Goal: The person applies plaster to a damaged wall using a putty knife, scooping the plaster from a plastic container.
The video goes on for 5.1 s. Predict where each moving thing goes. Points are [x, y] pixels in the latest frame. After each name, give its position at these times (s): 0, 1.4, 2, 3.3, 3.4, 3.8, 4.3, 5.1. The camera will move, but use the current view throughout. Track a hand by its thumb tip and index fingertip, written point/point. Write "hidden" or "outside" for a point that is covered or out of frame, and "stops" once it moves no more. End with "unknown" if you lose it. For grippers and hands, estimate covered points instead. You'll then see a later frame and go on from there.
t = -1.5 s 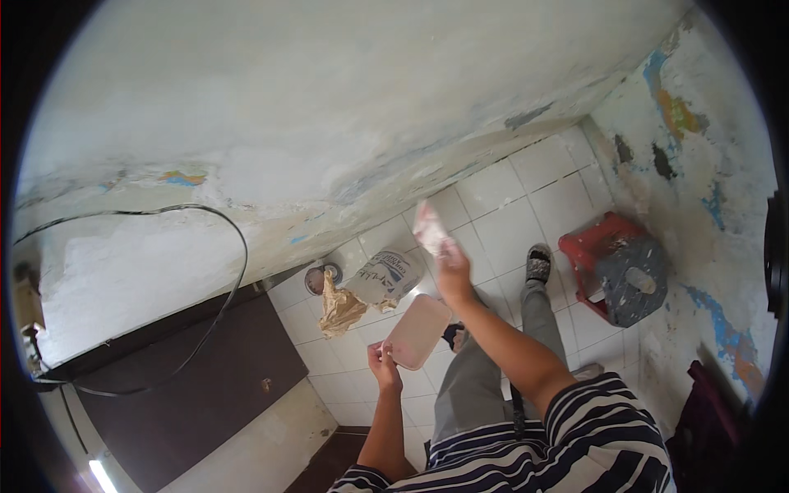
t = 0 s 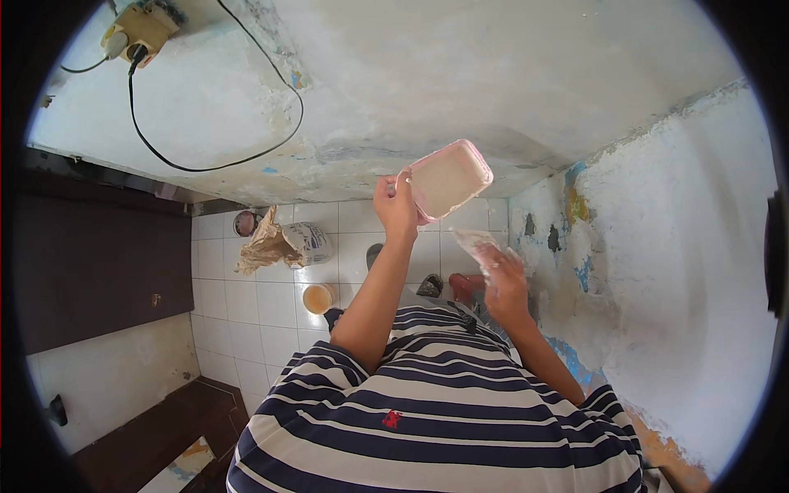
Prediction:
pink plastic plaster container: [445, 180] [473, 192] [476, 195] [488, 207] [493, 212] [478, 216] [467, 228] [453, 249]
red wide putty knife: [478, 249] [503, 215] [498, 241] [535, 217] [520, 225] [484, 228] [481, 240] [482, 255]
left hand: [407, 171]/[405, 183] [468, 200]/[446, 188] [475, 207]/[452, 195] [466, 203]/[450, 197] [473, 206]/[456, 197] [463, 195]/[452, 193] [452, 200]/[447, 203] [453, 211]/[452, 222]
right hand: [488, 275]/[475, 252] [513, 223]/[505, 208] [509, 232]/[495, 220] [554, 231]/[546, 214] [539, 229]/[528, 214] [495, 235]/[485, 224] [489, 238]/[480, 228] [484, 238]/[479, 238]

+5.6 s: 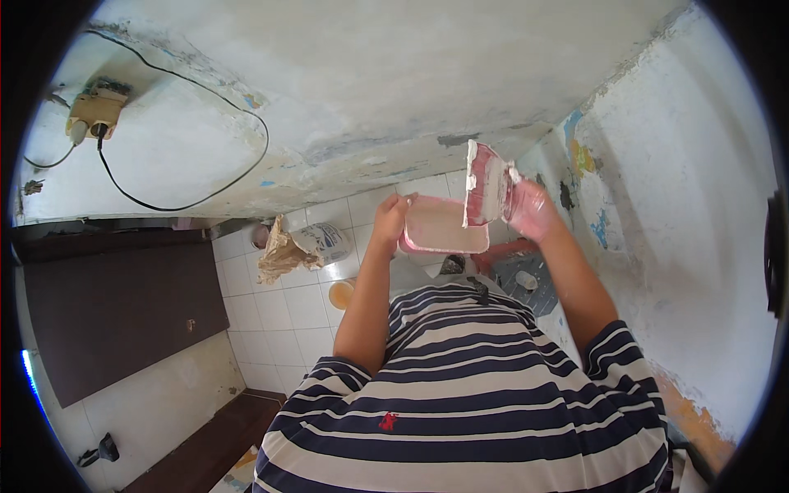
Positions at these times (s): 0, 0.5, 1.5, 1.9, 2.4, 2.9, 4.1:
pink plastic plaster container: [443, 226] [381, 248] [316, 282] [309, 293] [310, 283] [294, 285] [300, 279]
red wide putty knife: [488, 185] [424, 186] [429, 142] [376, 170] [389, 169] [398, 154] [450, 142]
left hand: [410, 198]/[415, 205] [340, 230]/[348, 229] [284, 274]/[285, 281] [280, 288]/[281, 292] [280, 279]/[280, 283] [265, 281]/[266, 286] [271, 277]/[272, 282]
right hand: [510, 178]/[495, 170] [455, 188]/[439, 173] [412, 151]/[429, 143] [366, 175]/[386, 160] [377, 172]/[399, 160] [387, 159]/[408, 146] [436, 149]/[459, 140]

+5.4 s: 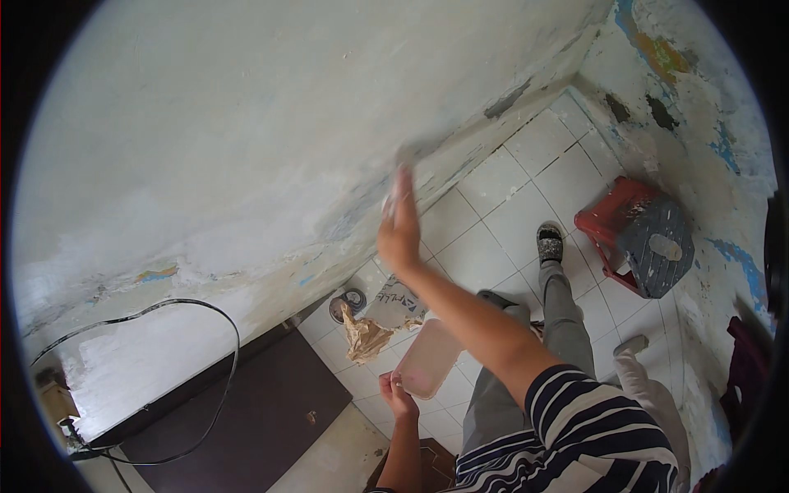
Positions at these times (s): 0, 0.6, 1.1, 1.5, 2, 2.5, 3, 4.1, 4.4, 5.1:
pink plastic plaster container: [428, 360] [442, 362] [443, 356] [436, 365] [426, 361] [433, 283] [447, 234] [435, 271] [439, 275] [430, 271]
red wide putty knife: [396, 189] [384, 216] [432, 154] [500, 125] [397, 252] [506, 236] [485, 256] [477, 253] [471, 272] [483, 284]
left hand: [395, 374]/[396, 377] [409, 376]/[411, 379] [409, 375]/[412, 376] [401, 383]/[404, 384] [393, 386]/[397, 385] [396, 306]/[383, 289] [399, 247]/[384, 228] [401, 274]/[386, 270] [404, 269]/[391, 267] [420, 261]/[402, 272]
right hand: [395, 206]/[405, 172] [395, 223]/[401, 187] [422, 165]/[439, 134] [487, 140]/[509, 115] [408, 272]/[398, 250] [548, 238]/[535, 207] [527, 276]/[493, 271] [516, 241]/[492, 236] [494, 269]/[471, 262] [480, 268]/[470, 265]

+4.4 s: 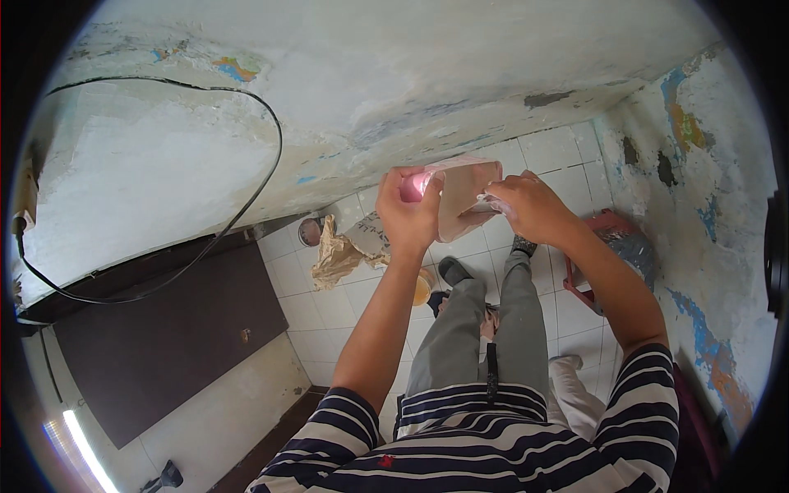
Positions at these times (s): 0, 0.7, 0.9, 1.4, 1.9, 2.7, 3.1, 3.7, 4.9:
pink plastic plaster container: [461, 195] [448, 193] [416, 203] [380, 300] [368, 310] [388, 294] stops
red wide putty knife: [486, 203] [484, 225] [478, 215] [476, 136] [436, 148] [390, 173] [361, 167] [421, 143] [448, 108]
left hand: [436, 177]/[421, 174] [444, 180]/[422, 186] [396, 200]/[383, 206] [362, 296]/[353, 303] [350, 309]/[344, 316] [367, 294]/[362, 300] stops
right hand: [505, 208]/[489, 195] [487, 210]/[478, 206] [493, 212]/[481, 200] [456, 145]/[472, 130] [420, 160]/[453, 144] [381, 186]/[399, 155] [359, 189]/[373, 155] [401, 164]/[432, 135] [420, 123]/[458, 106]

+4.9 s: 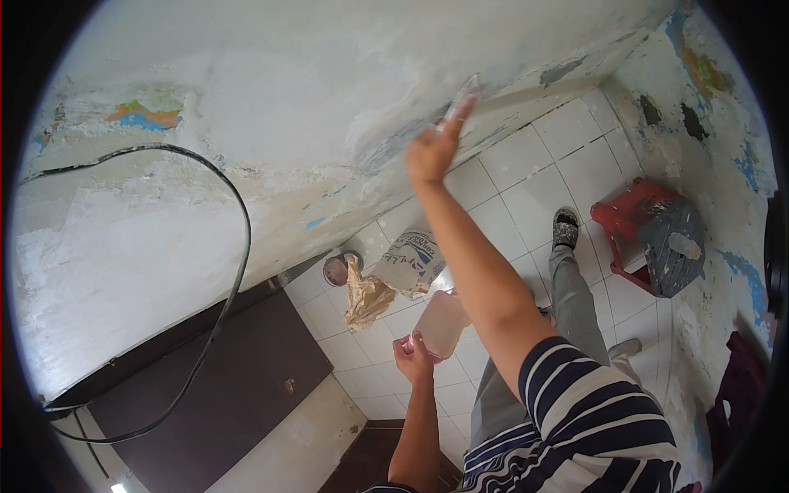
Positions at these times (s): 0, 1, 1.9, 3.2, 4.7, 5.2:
pink plastic plaster container: [439, 325] [504, 210] [528, 193] [466, 282] [430, 345] [430, 344]
red wide putty knife: [460, 104] [542, 211] [543, 217] [527, 200] [480, 135] [426, 193]
left hand: [416, 334]/[412, 340] [466, 200]/[460, 211] [489, 188]/[474, 184] [418, 283]/[420, 291] [396, 349]/[397, 351] [397, 349]/[398, 351]
right hand: [432, 130]/[472, 98] [582, 240]/[562, 220] [581, 214]/[557, 207] [559, 185]/[544, 172] [455, 153]/[496, 132] [414, 208]/[441, 175]

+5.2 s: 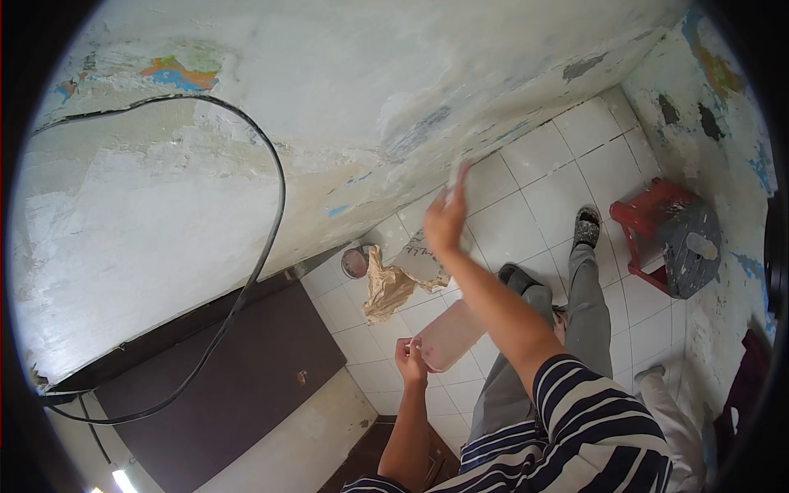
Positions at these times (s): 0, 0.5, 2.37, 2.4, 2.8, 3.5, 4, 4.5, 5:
pink plastic plaster container: [449, 335] [450, 336] [456, 326] [457, 326] [461, 326] [465, 325] [470, 322] [461, 326] [458, 325]
red wide putty knife: [452, 180] [451, 177] [446, 124] [435, 133] [496, 87] [462, 136] [477, 116] [513, 114] [461, 184]
left hand: [415, 339]/[416, 341] [419, 337]/[420, 342] [420, 332]/[421, 336] [423, 331]/[424, 334] [426, 334]/[426, 337] [428, 331]/[429, 334] [434, 329]/[437, 333] [424, 334]/[426, 337] [423, 333]/[424, 335]
right hand: [440, 195]/[469, 162] [436, 197]/[463, 161] [443, 145]/[466, 109] [427, 158]/[446, 121] [480, 112]/[507, 80] [454, 153]/[467, 115] [466, 137]/[482, 103] [491, 146]/[513, 111] [457, 197]/[467, 160]

